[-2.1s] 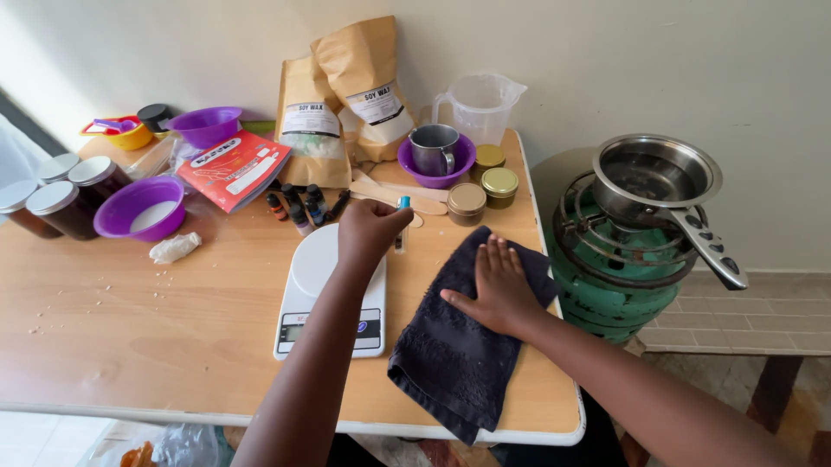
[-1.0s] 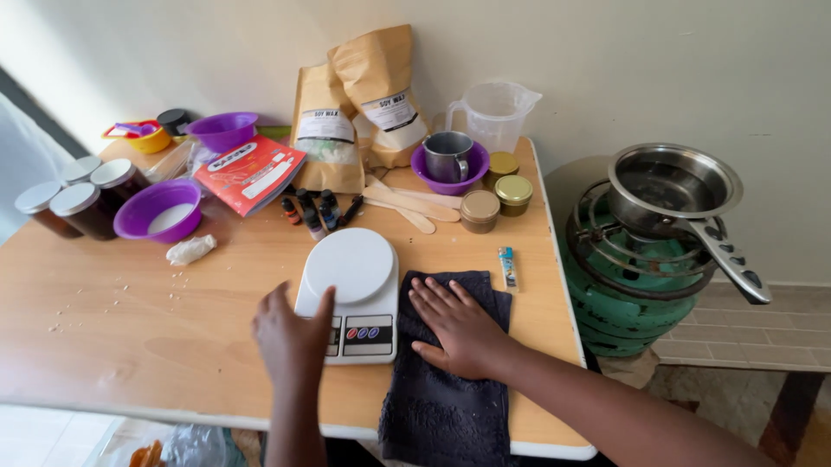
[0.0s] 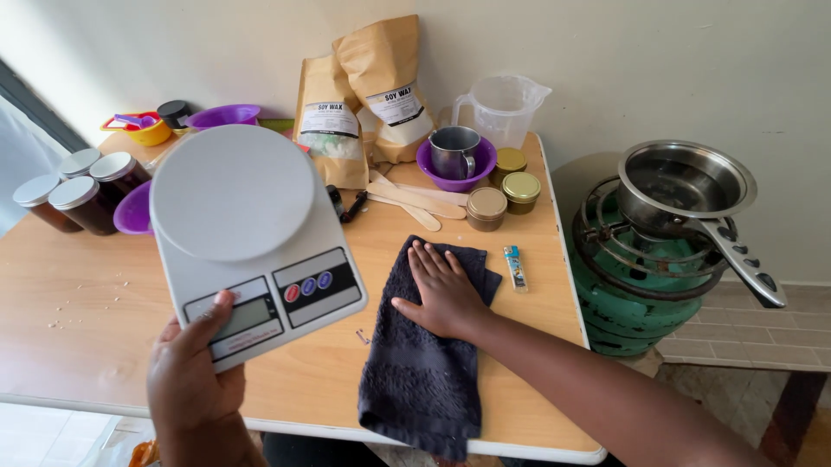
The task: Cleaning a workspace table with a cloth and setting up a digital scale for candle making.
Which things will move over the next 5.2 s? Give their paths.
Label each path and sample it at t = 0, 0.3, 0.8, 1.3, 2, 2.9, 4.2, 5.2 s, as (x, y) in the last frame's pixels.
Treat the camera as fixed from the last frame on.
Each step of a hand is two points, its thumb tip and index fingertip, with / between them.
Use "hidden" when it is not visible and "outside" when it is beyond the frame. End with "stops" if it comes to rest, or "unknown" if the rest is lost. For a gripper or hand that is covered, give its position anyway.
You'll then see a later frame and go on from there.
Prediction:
dark cloth towel: (426, 348) (409, 346) (416, 369) (373, 365) (382, 366) (388, 363) (362, 317) (263, 340)
white digital scale: (253, 246) (334, 259) (451, 251) (452, 258) (534, 395) (528, 364) (533, 362) (540, 365)
left hand: (221, 292)/(220, 300) (302, 302)/(297, 292) (419, 265)/(376, 275) (368, 320)/(368, 282) (497, 424)/(496, 416) (457, 332)/(425, 279) (412, 280)/(391, 242) (319, 310)/(300, 266)
right hand: (395, 301)/(412, 250) (384, 294)/(381, 243) (407, 311)/(399, 270) (402, 346)/(392, 305) (599, 391)/(558, 374) (573, 360)/(575, 336) (584, 374)/(595, 354) (592, 380)/(592, 352)

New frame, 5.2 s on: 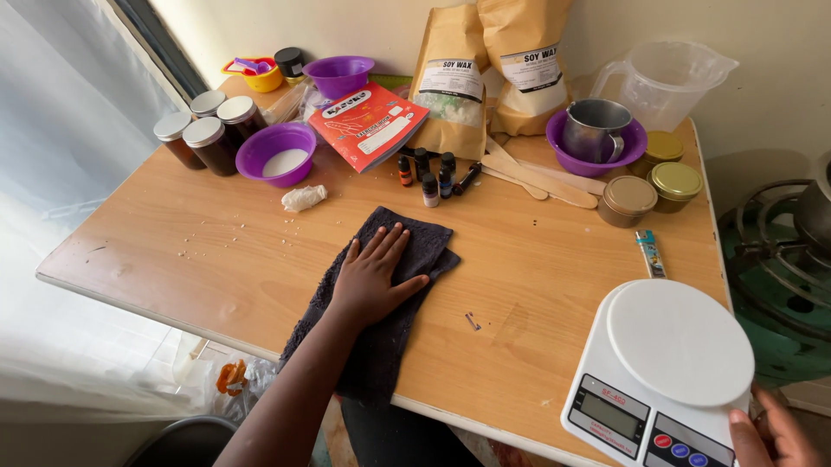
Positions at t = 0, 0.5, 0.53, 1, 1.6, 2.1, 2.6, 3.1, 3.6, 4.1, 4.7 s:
dark cloth towel: (370, 301) (357, 275) (355, 272) (349, 263) (398, 301) (473, 307) (482, 304) (443, 306) (366, 295) (384, 298) (498, 296)
left hand: (426, 280)/(407, 231) (407, 249)/(393, 205) (406, 247)/(392, 203) (401, 233)/(386, 193) (457, 278)/(436, 232) (538, 288)/(517, 235) (547, 284)/(524, 232) (503, 292)/(484, 239) (415, 274)/(398, 227) (443, 278)/(425, 230) (564, 287)/(550, 229)

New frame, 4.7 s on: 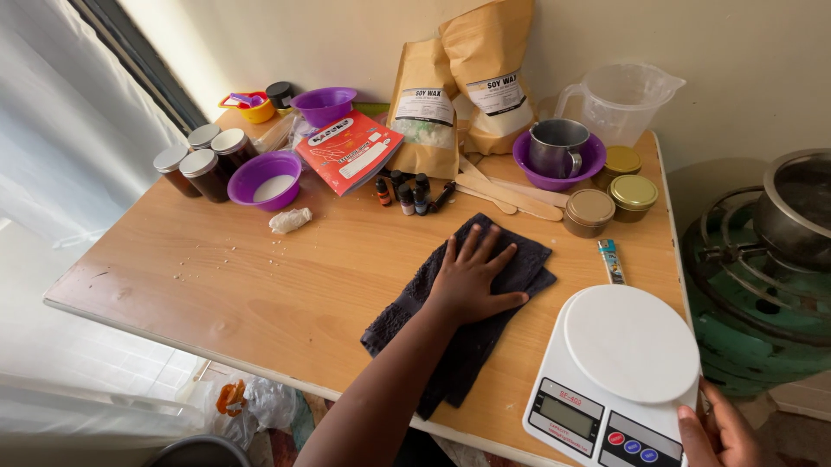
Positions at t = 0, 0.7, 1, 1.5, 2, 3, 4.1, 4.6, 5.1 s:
dark cloth towel: (462, 309) (470, 280) (469, 278) (470, 277) (453, 310) (341, 302) (299, 267) (210, 156) (324, 215)
left hand: (526, 299)/(515, 245) (524, 237)/(489, 204) (519, 230)/(479, 200) (514, 226)/(467, 201) (493, 258)/(448, 227) (385, 263)/(361, 227) (234, 177)/(229, 183) (147, 25)/(130, 44) unknown

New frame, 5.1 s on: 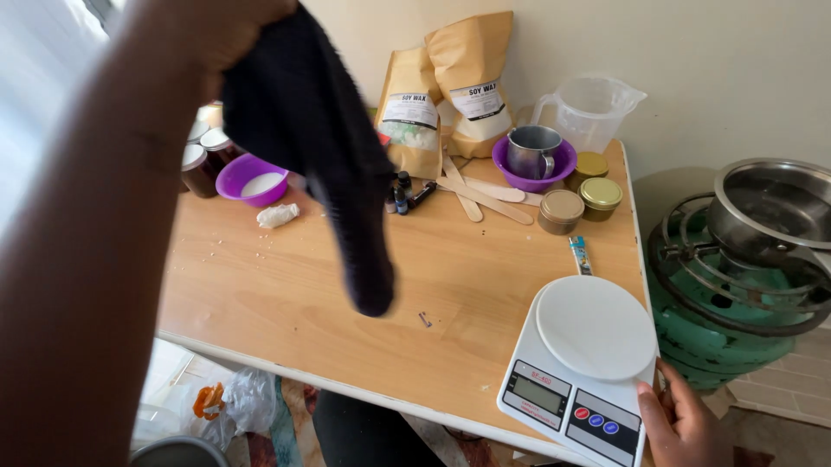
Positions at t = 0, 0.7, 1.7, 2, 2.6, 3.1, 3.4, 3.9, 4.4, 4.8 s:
dark cloth towel: (310, 204) (470, 290) (479, 246) (480, 237) (435, 235) (475, 222) (485, 217) (452, 231) (436, 308) (439, 295)
right hand: (643, 386)/(651, 366) (641, 386)/(648, 364) (659, 380)/(664, 358) (580, 292)/(557, 260) (481, 233)/(473, 222) (533, 139)/(511, 139) (542, 144)/(529, 141) (553, 201)/(543, 201) (536, 271)/(528, 248) (668, 346)/(658, 327)

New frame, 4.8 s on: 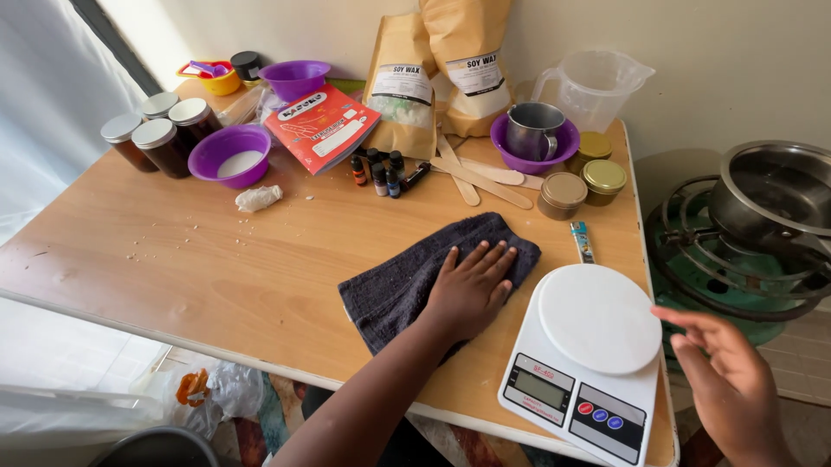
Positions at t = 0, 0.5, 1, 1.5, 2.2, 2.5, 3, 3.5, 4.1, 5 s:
dark cloth towel: (435, 283) (374, 276) (283, 287) (345, 305) (421, 264) (411, 272) (317, 288) (358, 292) (449, 266) (339, 292)
left hand: (510, 282)/(514, 248) (435, 269)/(437, 236) (356, 285)/(344, 239) (421, 323)/(438, 285) (501, 268)/(508, 227) (486, 282)/(490, 238) (388, 275)/(374, 235) (430, 285)/(430, 250) (526, 257)/(529, 224) (404, 284)/(399, 246)
right hand: (676, 337)/(665, 317) (673, 369)/(673, 345) (659, 374)/(664, 344) (657, 375)/(662, 347) (657, 373)/(663, 343) (656, 372)/(663, 342) (656, 372)/(665, 342) (655, 370)/(663, 342) (652, 374)/(671, 347) (656, 375)/(669, 346)

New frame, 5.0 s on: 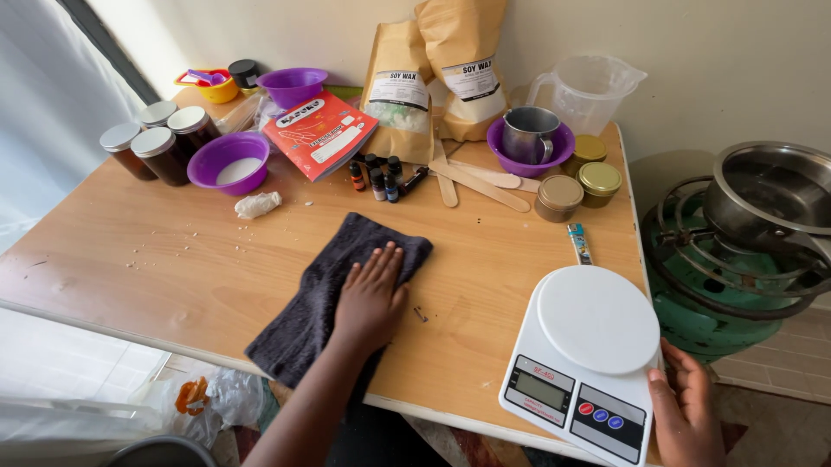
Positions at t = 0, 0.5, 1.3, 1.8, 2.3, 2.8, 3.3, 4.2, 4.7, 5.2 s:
dark cloth towel: (340, 296) (300, 261) (297, 224) (287, 225) (273, 236) (244, 260) (206, 267) (170, 262) (152, 252) (145, 246)
white digital scale: (587, 361) (595, 362) (602, 361) (604, 364) (601, 361) (605, 360) (613, 360) (596, 356) (611, 362) (615, 359)
crumpled white wad: (257, 205) (257, 205) (257, 205) (244, 199) (223, 207) (220, 214) (195, 219) (174, 205) (154, 196) (146, 191)
left hand: (405, 287)/(400, 250) (359, 260)/(369, 228) (356, 230)/(359, 196) (348, 200)/(336, 178) (331, 210)/(313, 187) (304, 239)/(289, 212) (263, 255)/(255, 223) (219, 249)/(223, 227) (200, 232)/(204, 213) (190, 224)/(183, 209)
right hand: (656, 375)/(669, 346) (658, 376)/(671, 347) (662, 379)/(676, 351) (663, 380)/(676, 351) (662, 378)/(674, 350) (666, 378)/(678, 350) (671, 380)/(682, 352) (665, 369)/(671, 344) (679, 376)/(681, 353) (692, 378)/(685, 356)

